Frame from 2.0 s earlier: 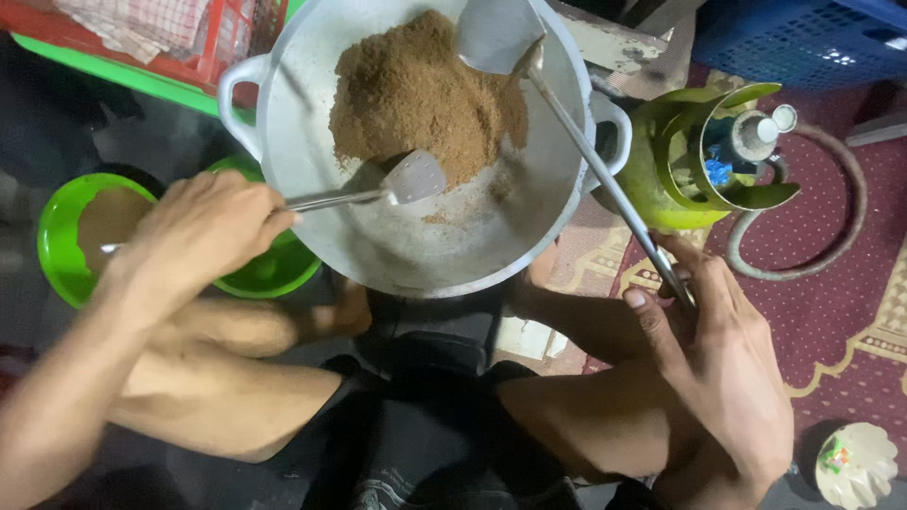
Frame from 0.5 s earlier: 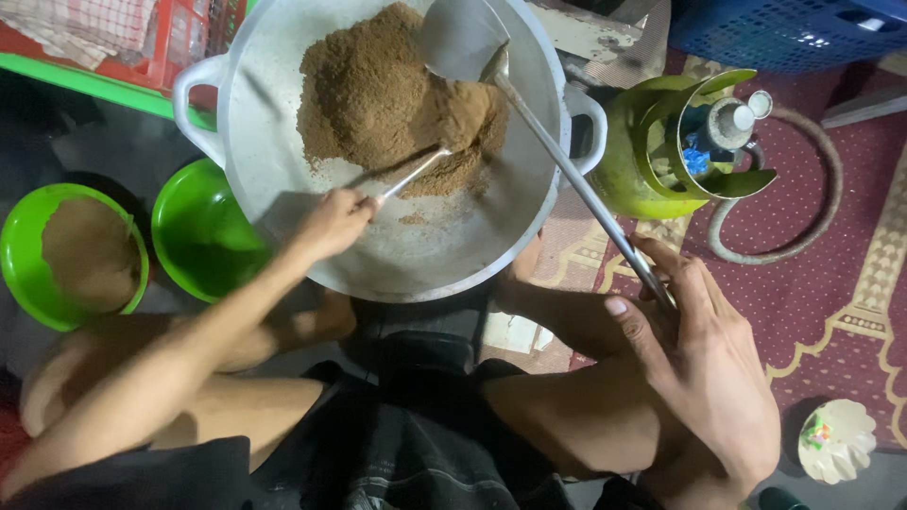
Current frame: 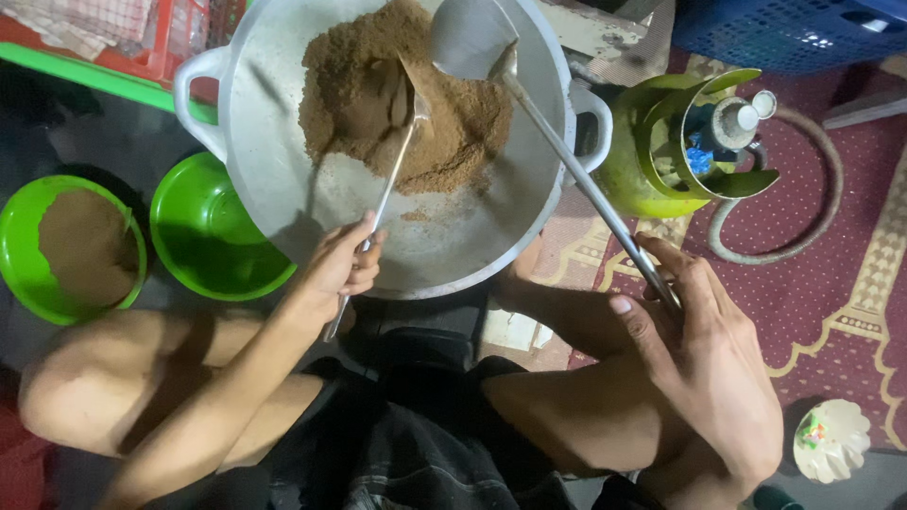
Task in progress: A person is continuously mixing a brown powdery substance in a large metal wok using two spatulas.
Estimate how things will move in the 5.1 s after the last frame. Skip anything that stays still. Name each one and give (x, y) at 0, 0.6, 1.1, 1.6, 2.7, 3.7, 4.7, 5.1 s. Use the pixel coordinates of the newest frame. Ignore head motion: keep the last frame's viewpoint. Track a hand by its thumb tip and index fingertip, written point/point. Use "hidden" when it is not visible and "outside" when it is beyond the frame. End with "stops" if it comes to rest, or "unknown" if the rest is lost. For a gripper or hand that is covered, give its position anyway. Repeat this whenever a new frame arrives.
perforated metal spatula: (395, 173) (285, 194) (261, 183) (352, 180) (404, 146) (260, 182) (371, 177) (413, 169)
solid long-handled metal spatula: (560, 150) (563, 151) (558, 160) (554, 158) (548, 153) (549, 161) (537, 163) (536, 152)
left hand: (374, 214)/(380, 242) (223, 233)/(206, 238) (183, 155)/(169, 172) (331, 182)/(286, 187) (395, 188)/(403, 217) (187, 192)/(151, 220) (340, 191)/(332, 208) (384, 196)/(386, 229)
right hand: (622, 308)/(646, 240) (625, 311)/(649, 242) (615, 313)/(643, 244) (617, 317)/(643, 250) (609, 306)/(632, 241) (612, 314)/(637, 244) (604, 311)/(626, 238) (601, 298)/(623, 237)

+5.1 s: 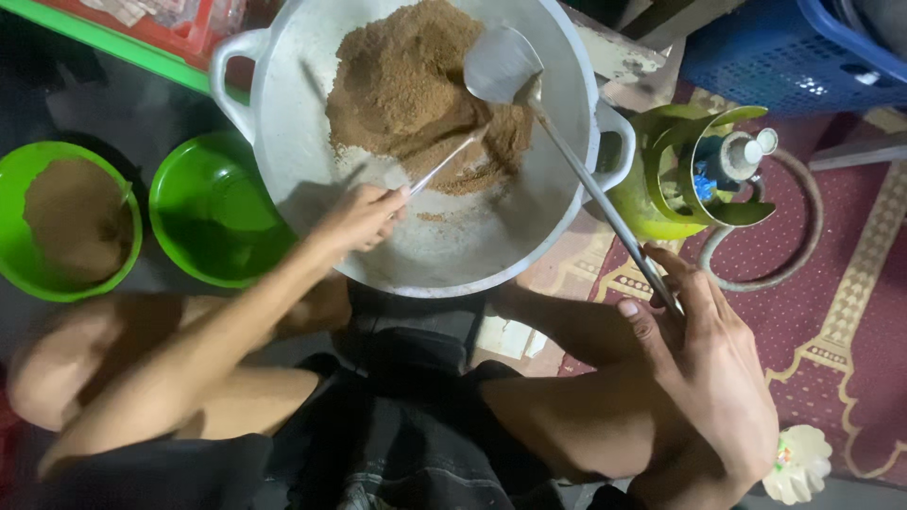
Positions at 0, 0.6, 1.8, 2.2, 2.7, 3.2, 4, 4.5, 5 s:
perforated metal spatula: (437, 169) (433, 164) (304, 114) (274, 117) (249, 99) (257, 98) (229, 95) (317, 81) (314, 120)
solid long-handled metal spatula: (574, 163) (583, 161) (558, 148) (499, 108) (521, 97) (494, 165) (556, 125) (541, 148) (533, 151)
left hand: (405, 192)/(404, 226) (407, 204)/(412, 236) (234, 155)/(228, 156) (203, 161)/(210, 156) (192, 157)/(178, 153) (193, 160)/(171, 175) (141, 140)/(155, 139) (265, 77)/(276, 84) (275, 136)/(261, 145)
right hand: (627, 308)/(649, 251) (634, 308)/(659, 258) (645, 251)/(635, 227) (566, 153)/(548, 127) (606, 155)/(581, 120) (600, 199)/(546, 170) (674, 180)/(613, 153) (609, 179)/(600, 181) (586, 187)/(574, 156)

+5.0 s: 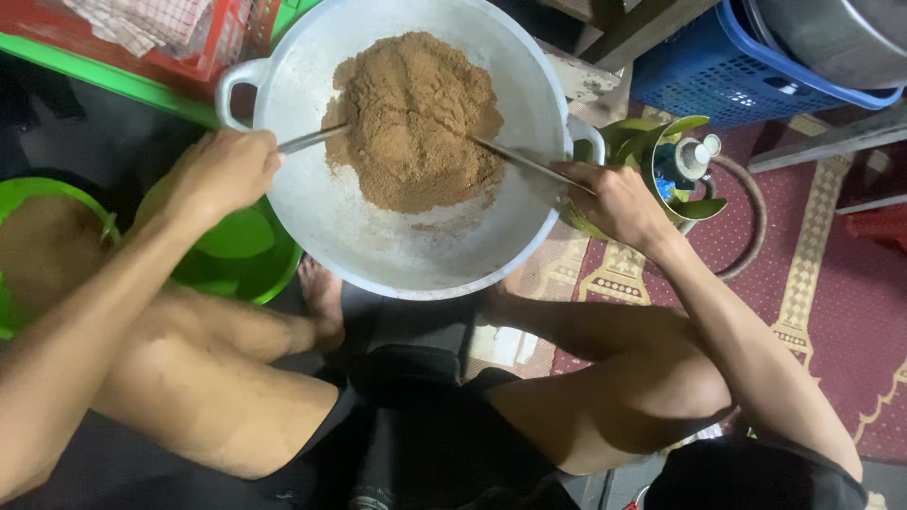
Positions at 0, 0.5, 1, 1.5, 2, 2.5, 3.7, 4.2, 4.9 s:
perforated metal spatula: (312, 139) (286, 142) (251, 141) (304, 171) (299, 146) (279, 108) (330, 103) (306, 109) (291, 175)
solid long-handled metal spatula: (517, 157) (512, 139) (521, 90) (518, 135) (521, 139) (538, 134) (528, 164) (516, 180) (527, 126)
left hand: (276, 154)/(261, 165) (236, 182)/(221, 184) (173, 167)/(177, 174) (270, 183)/(243, 188) (256, 170)/(252, 182) (242, 148)/(217, 145) (296, 130)/(292, 146) (274, 139)/(239, 131) (251, 200)/(221, 206)
right hand: (567, 187)/(554, 160) (599, 183)/(584, 156) (591, 127)/(572, 104) (573, 164)/(560, 142) (602, 175)/(584, 150) (631, 176)/(624, 168) (592, 198)/(574, 185) (595, 213)/(578, 197) (600, 152)/(576, 144)

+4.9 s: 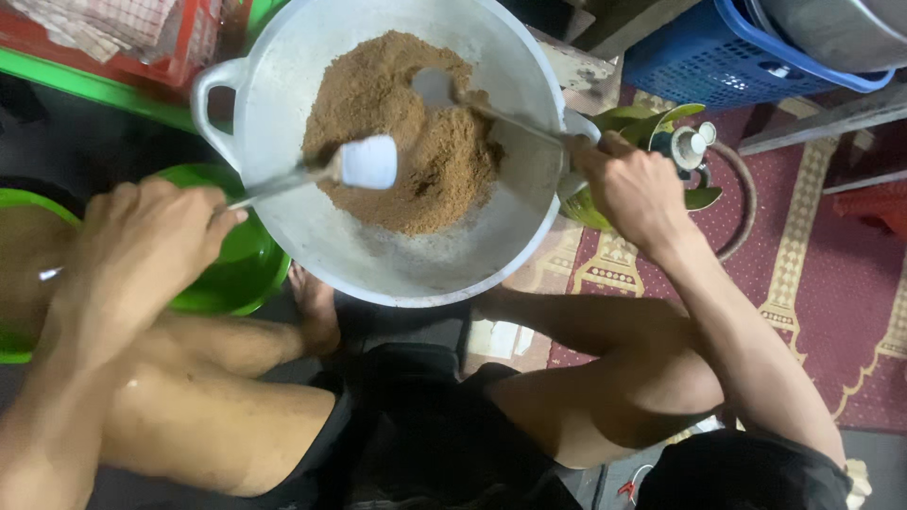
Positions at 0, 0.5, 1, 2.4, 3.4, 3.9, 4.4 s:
perforated metal spatula: (276, 186) (261, 193) (296, 191) (275, 135) (293, 141) (294, 143) (312, 140)
solid long-handled metal spatula: (522, 125) (552, 109) (508, 158) (526, 177) (548, 136) (510, 145) (508, 88)
left hand: (235, 214)/(204, 221) (211, 222)/(160, 242) (255, 196)/(235, 190) (206, 155)/(212, 160) (260, 169)/(228, 162) (243, 188)/(230, 169) (272, 176)/(265, 175)
right hand: (598, 151)/(572, 142) (633, 153)/(611, 130) (564, 184)/(537, 166) (594, 203)/(568, 180) (617, 176)/(608, 165) (582, 179)/(562, 163) (592, 168)/(559, 122)

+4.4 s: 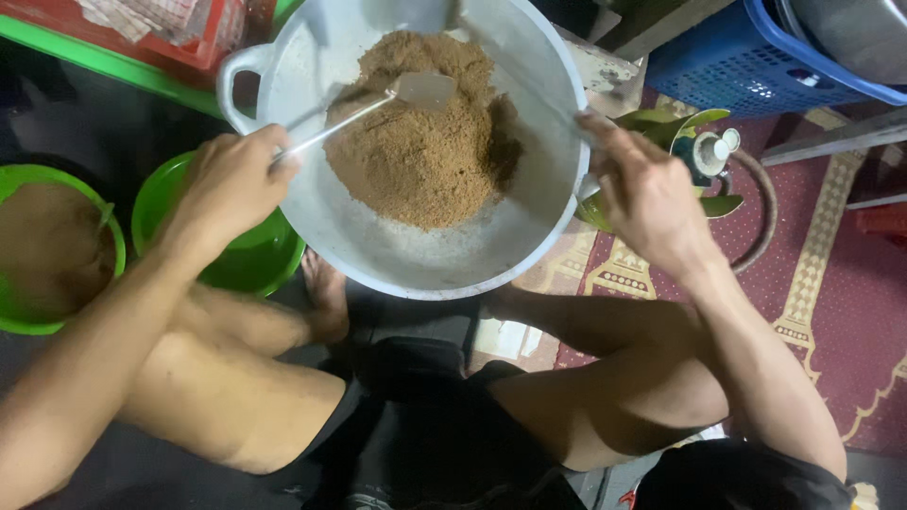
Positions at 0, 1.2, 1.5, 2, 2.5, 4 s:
perforated metal spatula: (333, 127) (315, 178) (315, 202) (307, 203) (306, 209) (310, 197)
solid long-handled metal spatula: (531, 82) (572, 99) (522, 58) (475, 93) (534, 62) (561, 193)
left hand: (292, 162)/(285, 160) (251, 217)/(237, 223) (254, 240)/(228, 246) (242, 246)/(224, 239) (237, 252)/(226, 237) (247, 234)/(236, 211)
right hand: (613, 167)/(582, 118) (641, 134)/(631, 119) (602, 65)/(606, 91) (540, 78)/(539, 81) (634, 58)/(599, 29) (615, 192)/(611, 189)

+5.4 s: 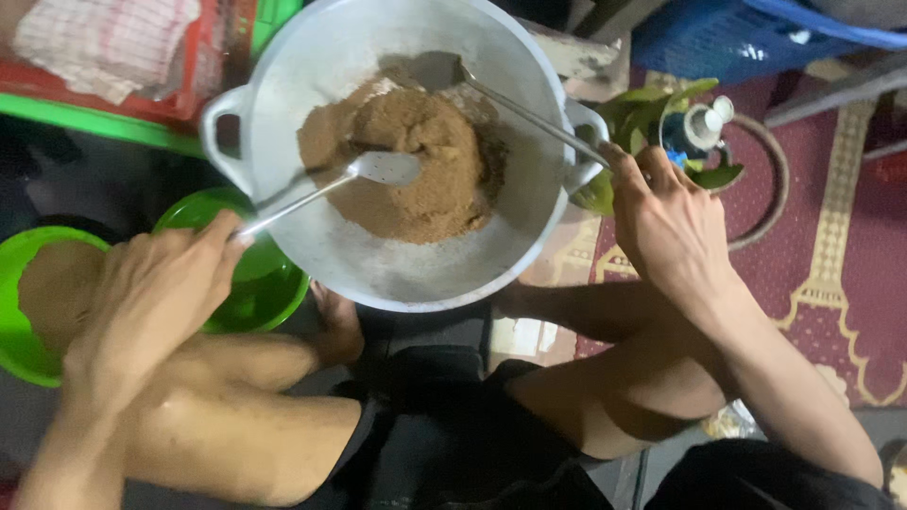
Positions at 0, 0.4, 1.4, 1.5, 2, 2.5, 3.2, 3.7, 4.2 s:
perforated metal spatula: (298, 204) (267, 198) (310, 202) (307, 205) (320, 213) (330, 213) (344, 212) (344, 217) (323, 186)
solid long-handled metal spatula: (531, 118) (566, 111) (572, 147) (573, 145) (528, 181) (532, 157) (546, 153) (561, 127) (561, 119)
left hand: (238, 251)/(226, 240) (209, 224)/(169, 244) (289, 193)/(254, 183) (290, 199)/(252, 186) (294, 208)/(267, 224) (303, 207)/(280, 231) (324, 215)/(292, 236) (319, 222)/(287, 253) (285, 206)/(278, 240)
right hand: (624, 184)/(612, 146) (654, 173)/(645, 150) (662, 203)/(638, 163) (659, 202)/(637, 164) (652, 238)/(641, 242) (613, 199)/(602, 200) (618, 196)/(605, 175) (646, 185)/(631, 164) (648, 183)/(636, 153)

